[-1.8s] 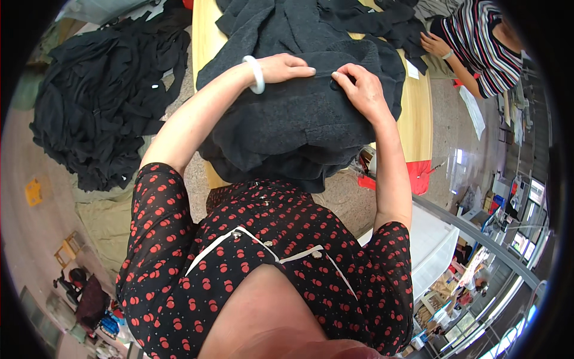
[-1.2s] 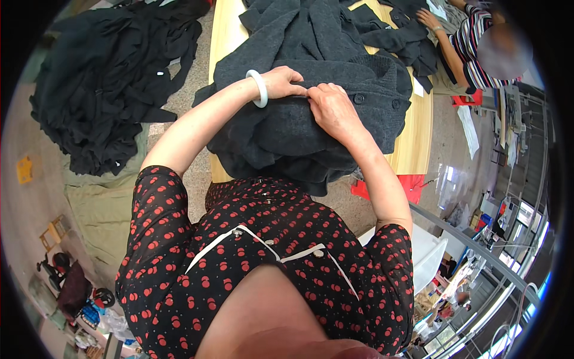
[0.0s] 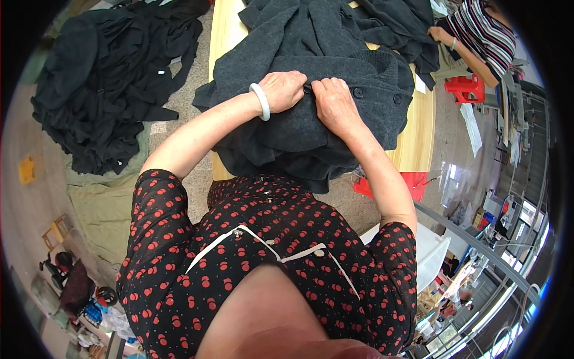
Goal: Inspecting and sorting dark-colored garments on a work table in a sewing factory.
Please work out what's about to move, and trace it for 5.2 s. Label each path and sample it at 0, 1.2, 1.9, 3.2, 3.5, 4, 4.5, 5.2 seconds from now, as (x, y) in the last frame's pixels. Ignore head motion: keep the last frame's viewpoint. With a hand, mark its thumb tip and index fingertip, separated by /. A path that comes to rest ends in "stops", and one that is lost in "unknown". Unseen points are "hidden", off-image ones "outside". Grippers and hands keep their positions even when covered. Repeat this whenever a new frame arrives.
dark grey buttoned cardigan: (307, 106) (296, 92) (298, 92) (300, 84) (314, 96) (177, 63) (92, 66) (92, 66)
dark grey buttoned cardigan: hidden hidden hidden hidden hidden (319, 86) (313, 86) (291, 92)
left hand: (299, 88)/(297, 85) (260, 107)/(260, 103) (263, 99)/(262, 103) (251, 100)/(251, 96) (259, 131)/(256, 122) unknown
right hand: (319, 96)/(319, 95) (267, 115)/(269, 112) (271, 109)/(268, 105) (269, 95)/(266, 89) (274, 110)/(270, 101) (406, 101)/(410, 96) (325, 119)/(333, 116) (333, 115)/(338, 102)

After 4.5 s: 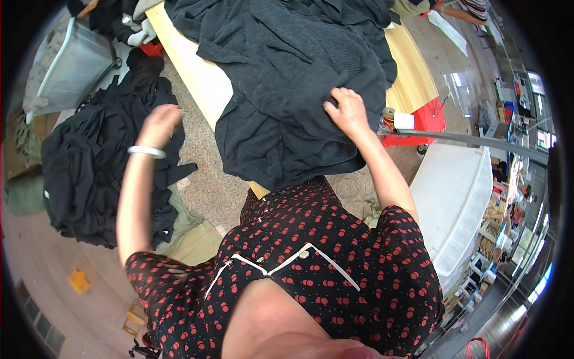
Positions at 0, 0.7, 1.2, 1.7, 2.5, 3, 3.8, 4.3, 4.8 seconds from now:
dark grey buttoned cardigan: (300, 81) (286, 98) (283, 93) (293, 78) (300, 88) (290, 88) (324, 53) (356, 90) (283, 77)
left hand: (178, 111)/(177, 109) (198, 134)/(208, 130) (196, 135)/(201, 135) (270, 88)/(249, 76) (249, 125)/(246, 126) (275, 166)/(258, 139) (219, 164)/(218, 158) (339, 55)/(332, 21) (253, 197)/(243, 189)
right hand: (328, 104)/(333, 97) (334, 98)/(332, 85) (332, 93)/(329, 85) (342, 63)/(338, 60) (283, 159)/(275, 154) (296, 97)/(277, 92) unknown

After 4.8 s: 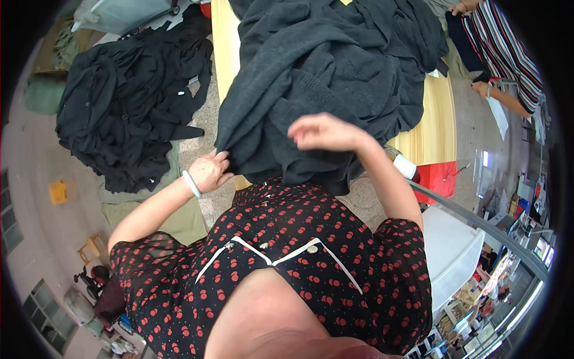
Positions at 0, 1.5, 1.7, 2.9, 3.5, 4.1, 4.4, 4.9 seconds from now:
dark grey buttoned cardigan: (305, 81) (279, 87) (276, 82) (291, 98) (325, 91) (322, 99) (310, 96) (316, 98)
left hand: (229, 177)/(224, 166) (204, 155)/(208, 155) (190, 151)/(197, 151) (198, 130)/(188, 126) (343, 52)/(328, 41) (320, 78)/(320, 71) (309, 95)/(315, 95) (317, 91)/(315, 90)
right hand: (300, 145)/(292, 138) (330, 0)/outside (324, 20)/(329, 10) (367, 92)/(366, 88) (334, 142)/(329, 136) (402, 116)/(397, 101) (359, 106)/(343, 93) (347, 118)/(340, 110)

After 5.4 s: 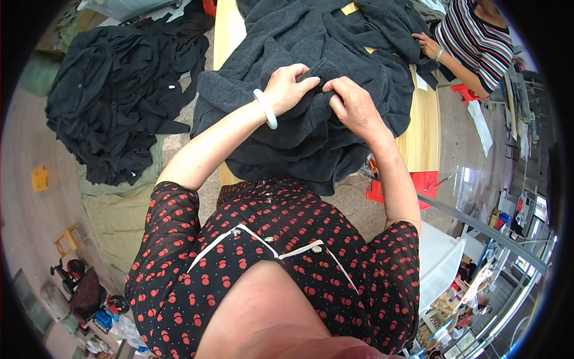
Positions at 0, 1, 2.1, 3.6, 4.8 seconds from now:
dark grey buttoned cardigan: (305, 85) (299, 81) (297, 82) (275, 75) (317, 97)
left hand: (317, 81)/(309, 75) (326, 109)/(308, 91) (305, 99)/(308, 88) (216, 112)/(205, 88) (296, 84)/(291, 76)
right hand: (336, 95)/(329, 86) (331, 92)/(326, 83) (330, 100)/(325, 92) outside (363, 97)/(366, 92)

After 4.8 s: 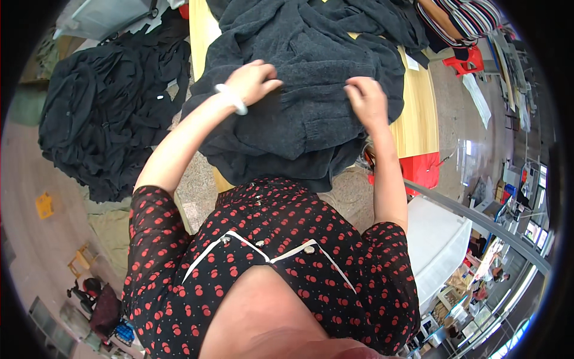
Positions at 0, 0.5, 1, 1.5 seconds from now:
left hand: (276, 84)/(270, 76) (308, 77)/(307, 71) (324, 70)/(307, 64) (320, 68)/(319, 69)
right hand: (350, 88)/(352, 83) (330, 99)/(332, 88) (330, 83)/(328, 80) (333, 79)/(333, 71)

